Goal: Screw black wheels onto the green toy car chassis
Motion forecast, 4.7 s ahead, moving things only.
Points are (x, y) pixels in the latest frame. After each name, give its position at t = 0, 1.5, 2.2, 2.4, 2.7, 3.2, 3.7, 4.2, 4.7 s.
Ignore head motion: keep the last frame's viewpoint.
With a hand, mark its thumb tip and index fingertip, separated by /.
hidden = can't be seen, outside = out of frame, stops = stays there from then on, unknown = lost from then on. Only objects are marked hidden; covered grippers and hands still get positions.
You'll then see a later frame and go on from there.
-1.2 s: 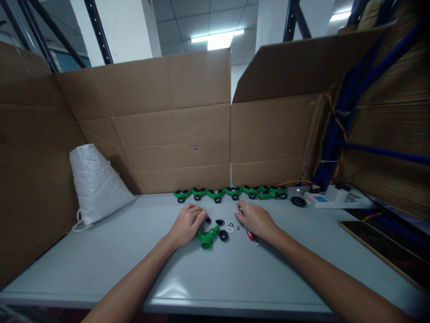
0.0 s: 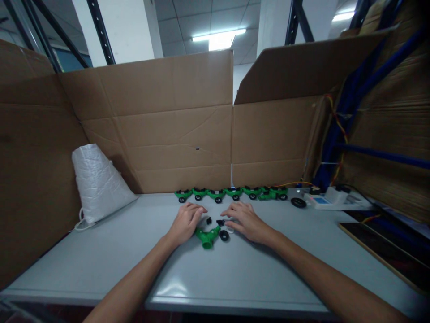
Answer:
left hand: (202, 210)/(208, 214) (197, 204)/(200, 206) stops
right hand: (227, 221)/(222, 218) (235, 207)/(235, 210) (236, 208)/(231, 210) (237, 208)/(232, 209) (236, 207)/(231, 206) (235, 207)/(229, 202) (237, 204)/(233, 207) (236, 203)/(236, 209) (233, 204)/(237, 212)

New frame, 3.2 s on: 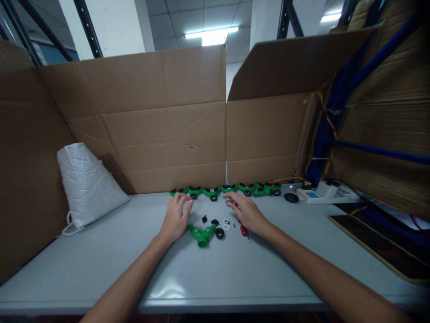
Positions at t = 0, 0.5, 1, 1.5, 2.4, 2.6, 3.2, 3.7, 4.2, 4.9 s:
left hand: (192, 202)/(194, 203) (191, 203)/(194, 204) (191, 203)/(193, 204) (192, 204)/(194, 204) (192, 203)/(193, 203) (192, 204)/(193, 203) (183, 198)/(182, 199) (181, 198)/(180, 198) (177, 196)/(170, 190) (163, 199)/(163, 196)
right hand: (230, 204)/(224, 200) (232, 201)/(228, 204) (232, 200)/(232, 206) (228, 201)/(232, 209) (228, 208)/(224, 208) (227, 208)/(226, 210) (228, 211)/(225, 210) (230, 209)/(226, 207) (233, 206)/(230, 204) (233, 208)/(232, 211)

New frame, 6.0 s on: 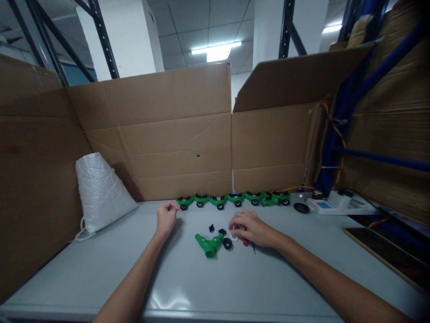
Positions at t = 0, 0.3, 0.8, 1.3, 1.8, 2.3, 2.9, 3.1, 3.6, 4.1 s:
right hand: (232, 232)/(231, 232) (232, 228)/(233, 230) (233, 219)/(227, 219) (233, 216)/(235, 222) (238, 212)/(243, 221) (255, 204)/(245, 202) (260, 203)/(256, 203) (257, 204)/(257, 207) (249, 209)/(248, 211) (234, 222)/(230, 223)

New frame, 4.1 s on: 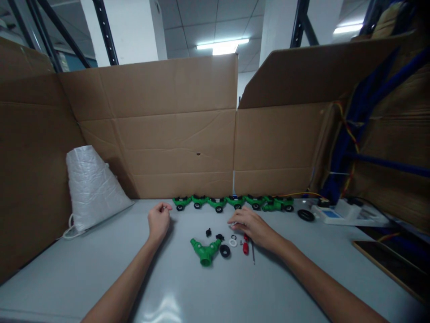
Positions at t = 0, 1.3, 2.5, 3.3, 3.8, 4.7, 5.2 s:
left hand: (166, 211)/(171, 211) (178, 218)/(184, 221) (178, 214)/(183, 215) stops
right hand: (233, 227)/(229, 228) (236, 220)/(231, 221) stops

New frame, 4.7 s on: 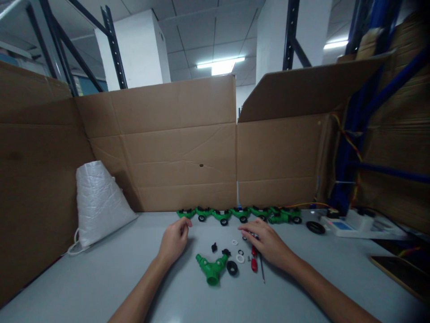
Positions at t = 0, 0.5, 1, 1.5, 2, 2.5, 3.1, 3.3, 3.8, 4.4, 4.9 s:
left hand: (186, 228)/(191, 228) (186, 227)/(191, 228) (190, 231)/(195, 234) stops

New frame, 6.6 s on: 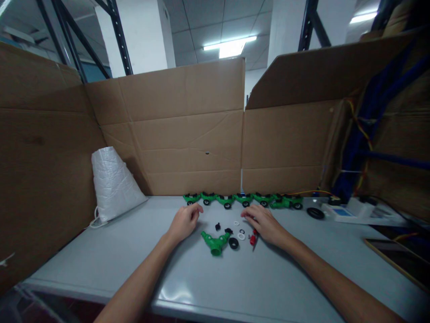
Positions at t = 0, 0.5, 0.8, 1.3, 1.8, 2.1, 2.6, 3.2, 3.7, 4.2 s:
left hand: (197, 213)/(203, 214) (197, 212)/(203, 214) (197, 213)/(203, 214) (198, 211)/(203, 214) (199, 210)/(203, 212) (199, 210)/(202, 211) (199, 210)/(203, 212) (200, 211)/(204, 213) (199, 212)/(204, 214) (208, 216)/(209, 217)

